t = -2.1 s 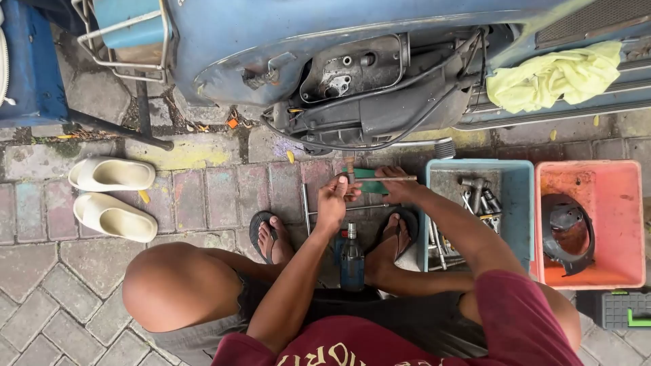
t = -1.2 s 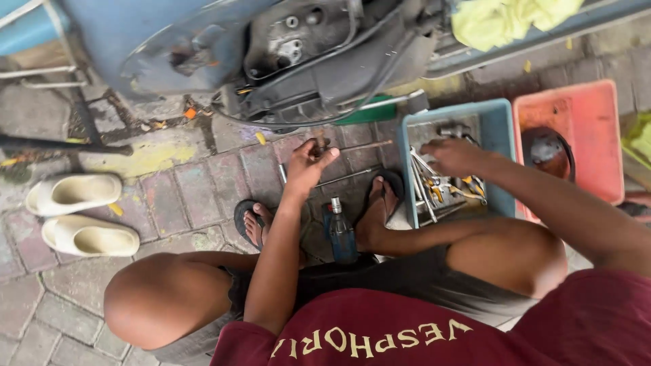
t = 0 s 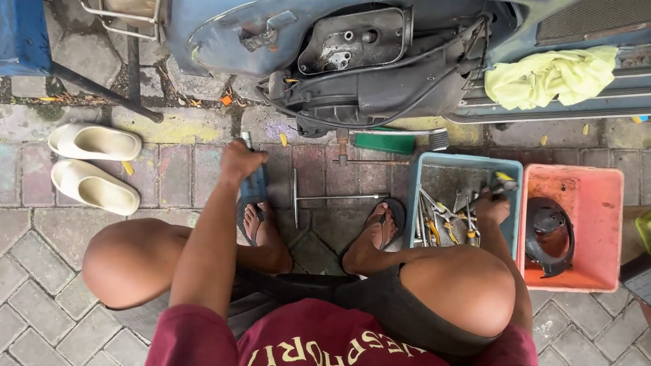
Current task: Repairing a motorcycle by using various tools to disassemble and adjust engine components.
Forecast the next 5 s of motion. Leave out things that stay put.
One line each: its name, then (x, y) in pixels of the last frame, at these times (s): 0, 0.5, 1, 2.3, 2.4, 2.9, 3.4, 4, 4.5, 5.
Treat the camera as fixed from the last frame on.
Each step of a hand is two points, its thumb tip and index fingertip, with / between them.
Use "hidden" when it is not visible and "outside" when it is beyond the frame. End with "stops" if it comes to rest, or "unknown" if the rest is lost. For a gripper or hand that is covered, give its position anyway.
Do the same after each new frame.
blue cordless impact wrench: (251, 178) (235, 165) (237, 166) (220, 163) stops
metal hammer: (495, 190) (560, 172) (407, 164) (396, 166) (411, 158) (392, 178) (330, 197) (318, 202) stops
left hand: (271, 166)/(253, 164) (214, 165)/(233, 156) (232, 120)/(200, 112) (314, 119)/(315, 113) (312, 120)/(314, 112) (314, 124)/(317, 117) (315, 117)/(310, 116) (313, 116)/(312, 119) stops
right hand: (489, 192)/(492, 196) (548, 185)/(559, 197) (397, 189)/(406, 185) (390, 192)/(398, 198) (403, 190)/(413, 199) (383, 196)/(390, 209) (331, 220)/(343, 203) (357, 176)/(369, 147) (349, 181)/(358, 148) (370, 172)/(391, 156)

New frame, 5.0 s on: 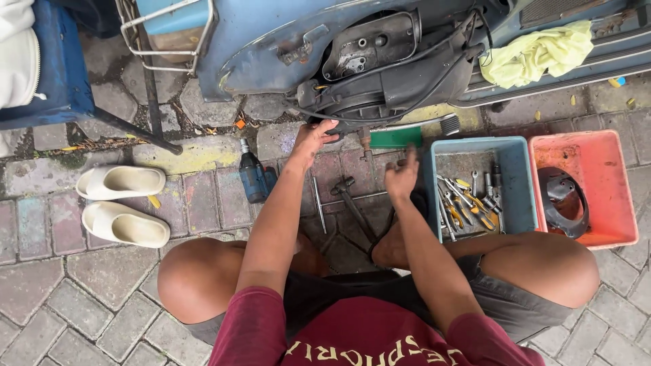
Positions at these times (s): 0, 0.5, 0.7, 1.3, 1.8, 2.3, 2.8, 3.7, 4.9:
round metal flywheel: (356, 116) (356, 116) (356, 116) (356, 116) (356, 116) (356, 116) (356, 116) (359, 119) (399, 174)
left hand: (339, 119)/(335, 124) (341, 120)/(336, 124) (339, 118)/(335, 125) (341, 122)/(334, 125) (342, 120)/(333, 123) (342, 121)/(332, 125) (339, 124)/(332, 127) (343, 124)/(334, 128) (355, 158)/(362, 159)
right hand: (391, 165)/(408, 147) (378, 162)/(379, 162) (343, 184)/(341, 172) (384, 172)/(398, 139) (380, 167)/(397, 141) (362, 182)/(354, 163) (355, 158)/(355, 158) (357, 145)/(370, 152) (438, 202)/(433, 194)

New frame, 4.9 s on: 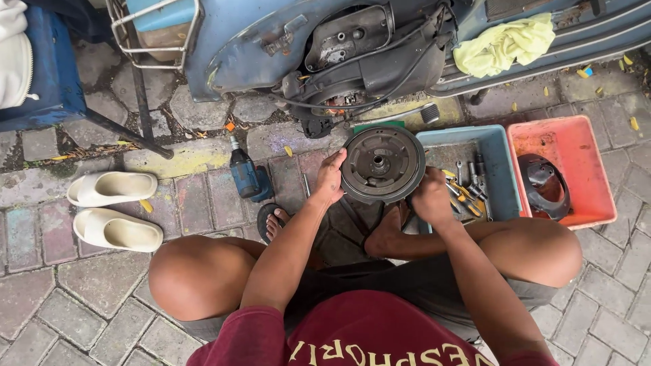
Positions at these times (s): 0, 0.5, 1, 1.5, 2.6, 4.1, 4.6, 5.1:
rusty T-handle flywheel puller: hidden hidden hidden (617, 162) hidden (571, 174) stops
green tool case: (376, 126) (376, 126) (376, 126) (376, 126) (376, 126) (358, 150) (361, 156) (365, 151)
round metal flywheel: (381, 164) (391, 167) (446, 145) (567, 132) (545, 147) stops
left hand: (339, 151)/(346, 153) (348, 156)/(352, 149) (359, 157)/(355, 147) (324, 161)/(321, 157) (309, 179)/(317, 178) (352, 177)/(341, 159) (353, 169)/(355, 152) (352, 172)/(341, 143)
right hand: (419, 188)/(414, 181) (414, 152)/(412, 153) (464, 132)/(473, 153) (576, 125)/(579, 130) (545, 145)/(546, 141) (371, 172)/(369, 148) (370, 181)/(367, 154) (369, 153)/(369, 147)

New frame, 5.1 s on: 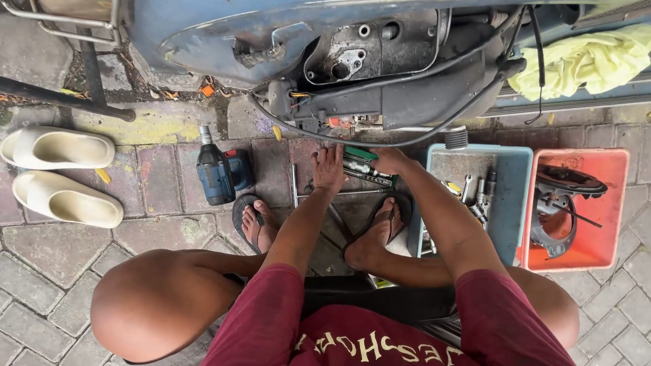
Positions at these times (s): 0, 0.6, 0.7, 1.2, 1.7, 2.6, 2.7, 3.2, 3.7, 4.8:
steel manual impact driver: (358, 166) (358, 166) (358, 166) (359, 168) (312, 176) (303, 176) (302, 179) (299, 184) (295, 166) (354, 76)
left hand: (346, 174)/(339, 141) (345, 174)/(340, 162) (345, 173)/(340, 162) (341, 173)/(333, 156) (292, 163)/(290, 170) (279, 171)/(278, 181) (278, 171)/(276, 183) (275, 174)/(273, 187) (275, 158)/(277, 162) (354, 119)/(332, 52)
right hand: (370, 160)/(371, 148) (382, 183)/(387, 185) (377, 186)/(383, 190) (384, 168)/(389, 171) (359, 170)/(365, 167) (353, 169)/(367, 163) (353, 172)/(366, 165) (358, 162)/(357, 164) (349, 176)/(349, 176) (360, 75)/(355, 62)

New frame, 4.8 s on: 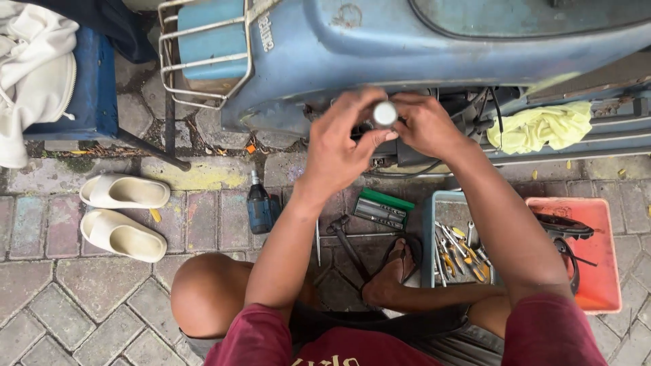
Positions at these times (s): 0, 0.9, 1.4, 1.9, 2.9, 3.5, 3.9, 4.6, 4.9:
steel manual impact driver: (384, 114) (361, 109) (364, 116) (369, 119) (360, 113) (364, 120) (366, 120) (363, 120) (383, 123)
left hand: (390, 128)/(382, 89) (375, 113)/(358, 86) (374, 114)/(361, 86) (372, 114)/(362, 88) (371, 120)/(356, 100) (371, 115)/(362, 95) (373, 116)/(362, 93) (367, 116)/(357, 90) (368, 117)/(381, 95)
right hand: (384, 118)/(381, 109) (400, 113)/(393, 109) (382, 132)/(375, 119) (381, 122)/(375, 115) (402, 112)/(398, 110) (379, 123)/(368, 116) (382, 123)/(374, 116) (377, 123)/(370, 116) (393, 127)/(390, 121)

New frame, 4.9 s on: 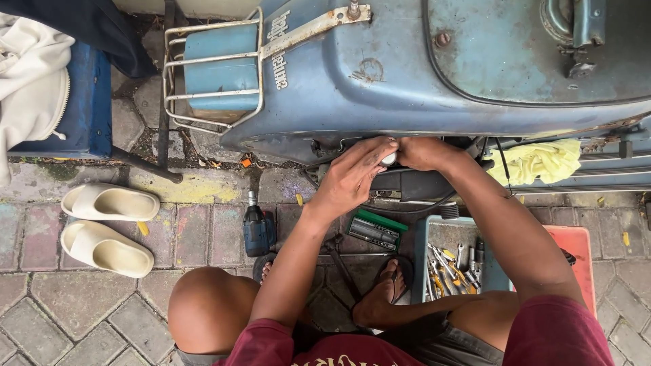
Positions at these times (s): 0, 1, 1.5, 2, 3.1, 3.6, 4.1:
metal hammer: (338, 259) (338, 259) (338, 259) (338, 259) (336, 255) (439, 214) (431, 173)
steel manual impact driver: (389, 157) (390, 158) (383, 158) (377, 156) (374, 154) (379, 158) (378, 159)
left hand: (382, 163)/(398, 146) (374, 163)/(392, 148) (384, 168)/(389, 146) (366, 166)/(378, 138) (387, 164)/(379, 140) (380, 167)/(383, 145) (379, 166)/(377, 145)
right hand: (395, 155)/(390, 147) (400, 155)/(401, 153) (398, 151)/(394, 141) (369, 166)/(378, 152) (336, 270)/(345, 256) (459, 243)/(466, 209) (458, 218)/(476, 164)

